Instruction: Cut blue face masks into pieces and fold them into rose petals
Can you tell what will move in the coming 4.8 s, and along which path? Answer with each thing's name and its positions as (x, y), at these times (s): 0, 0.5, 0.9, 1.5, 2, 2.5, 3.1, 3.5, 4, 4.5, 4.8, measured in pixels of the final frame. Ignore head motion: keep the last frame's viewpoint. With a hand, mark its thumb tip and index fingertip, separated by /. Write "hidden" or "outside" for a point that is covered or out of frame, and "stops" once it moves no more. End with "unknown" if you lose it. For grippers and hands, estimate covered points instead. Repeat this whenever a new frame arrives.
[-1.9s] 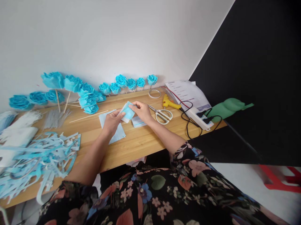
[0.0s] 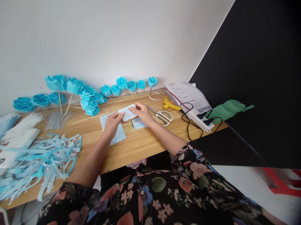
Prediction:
folded blue mask piece: (127, 113) (128, 117) (128, 117) (128, 117) (129, 114) (129, 114) (130, 116) (145, 111) (141, 125) (139, 123) (141, 123)
stack of folded blue mask pieces: (139, 124) (139, 124) (139, 124) (139, 124) (139, 124) (139, 124) (139, 124) (148, 128) (144, 132) (142, 128) (147, 127)
left hand: (125, 112)/(126, 114) (127, 114)/(126, 116) (127, 114)/(126, 117) (127, 115)/(126, 118) (127, 114)/(125, 119) (127, 114)/(125, 119) (126, 113)/(124, 113) (142, 131)/(144, 123) (145, 141)/(147, 132) (147, 141)/(146, 137) (144, 131)/(144, 128)
right hand: (129, 109)/(133, 111) (127, 112)/(126, 110) (127, 111)/(128, 113) (128, 112)/(128, 114) (131, 107)/(131, 110) (130, 107)/(131, 110) (130, 110)/(130, 111) (146, 106)/(148, 108) (140, 122)/(140, 123) (138, 119)/(138, 121) (137, 119)/(137, 120)

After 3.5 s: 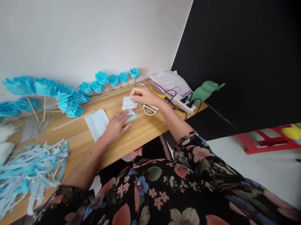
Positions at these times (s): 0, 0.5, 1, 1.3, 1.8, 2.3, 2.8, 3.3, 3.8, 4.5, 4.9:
folded blue mask piece: (129, 103) (129, 117) (127, 116) (129, 116) (124, 116) (124, 114) hidden hidden hidden hidden hidden
stack of folded blue mask pieces: (131, 116) (131, 122) (128, 119) (130, 118) (126, 117) (127, 116) (123, 114) (125, 116) (126, 114) (128, 115) (129, 116)
left hand: (131, 123)/(133, 116) (136, 132)/(137, 124) (138, 133)/(137, 129) (133, 123)/(133, 121) (135, 126)/(134, 125) (135, 124)/(135, 123) (124, 115)/(122, 114) (127, 119)/(123, 116) (126, 118)/(123, 118) (128, 119)/(125, 121) (127, 117)/(126, 113)
right hand: (130, 98)/(133, 99) (128, 115)/(128, 116) (126, 113)/(126, 115) (126, 113)/(126, 115) (126, 114)/(124, 112) (128, 114)/(127, 114) (128, 113)/(129, 112) (130, 119)/(127, 112) (130, 117)/(132, 117) (131, 113)/(132, 114) (131, 113)/(131, 113)

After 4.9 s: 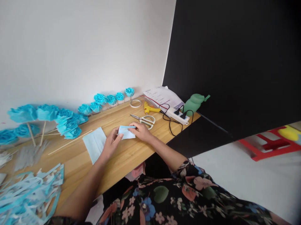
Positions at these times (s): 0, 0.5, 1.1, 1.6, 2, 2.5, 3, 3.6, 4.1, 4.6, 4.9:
stack of folded blue mask pieces: (127, 132) (122, 134) (117, 129) (119, 130) (119, 129) stops
left hand: (124, 134)/(123, 130) (120, 132)/(118, 132) (117, 130)/(117, 128) (117, 131)/(119, 130) (117, 131)/(118, 130) (117, 130)/(119, 130) (118, 131)/(118, 130) (119, 131)/(119, 131) (118, 130)/(118, 131) (116, 128)/(116, 130) (118, 131)/(116, 129)
right hand: (128, 129)/(128, 129) (124, 135)/(124, 131) (121, 129)/(123, 128) (123, 131)/(122, 130) (123, 129)/(121, 129) (121, 128)/(123, 129) stops

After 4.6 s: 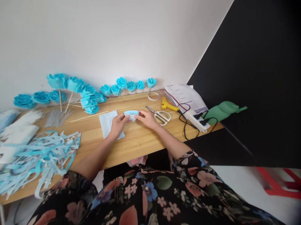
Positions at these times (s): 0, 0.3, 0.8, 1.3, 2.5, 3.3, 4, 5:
left hand: (132, 115)/(131, 117) (132, 118)/(130, 116) (131, 117)/(130, 116) (132, 118)/(130, 120) (125, 116)/(124, 115) (129, 113)/(130, 108) (132, 117)/(129, 107) (134, 121)/(129, 105)
right hand: (134, 116)/(134, 116) (134, 117)/(135, 116) (135, 118)/(137, 118) (135, 118)/(135, 116) (140, 112)/(133, 111) (134, 121)/(138, 122) (135, 120)/(132, 116) (133, 120)/(132, 115)

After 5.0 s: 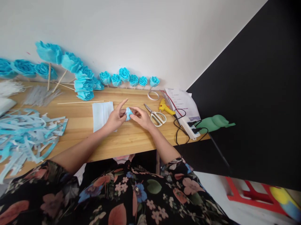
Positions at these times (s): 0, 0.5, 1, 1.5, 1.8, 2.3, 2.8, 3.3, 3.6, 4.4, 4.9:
left hand: (130, 117)/(128, 99) (129, 111)/(127, 100) (132, 114)/(128, 114) (132, 112)/(129, 115) (127, 108)/(126, 116) (133, 117)/(130, 112) (125, 104)/(129, 103) (125, 104)/(129, 104) (127, 110)/(125, 102) (129, 112)/(130, 113) (128, 115)/(127, 113)
right hand: (130, 116)/(129, 110) (133, 112)/(131, 110) (132, 114)/(132, 110) (133, 112)/(134, 113) (133, 112)/(134, 114) (134, 113)/(136, 117) (135, 109)/(134, 108) (130, 116)/(133, 102) (132, 113)/(134, 102) (133, 115)/(130, 107) (133, 114)/(131, 112)

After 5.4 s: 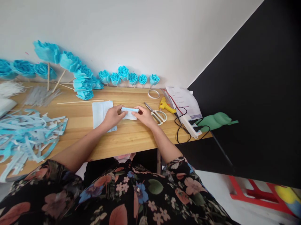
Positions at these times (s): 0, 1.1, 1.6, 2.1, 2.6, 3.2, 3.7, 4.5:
right hand: (132, 113)/(132, 112) (132, 112)/(132, 105) (132, 114)/(130, 106) (132, 115)/(129, 107) (133, 111)/(134, 113) (134, 110)/(133, 112) (132, 113)/(130, 114) (133, 112)/(135, 112)

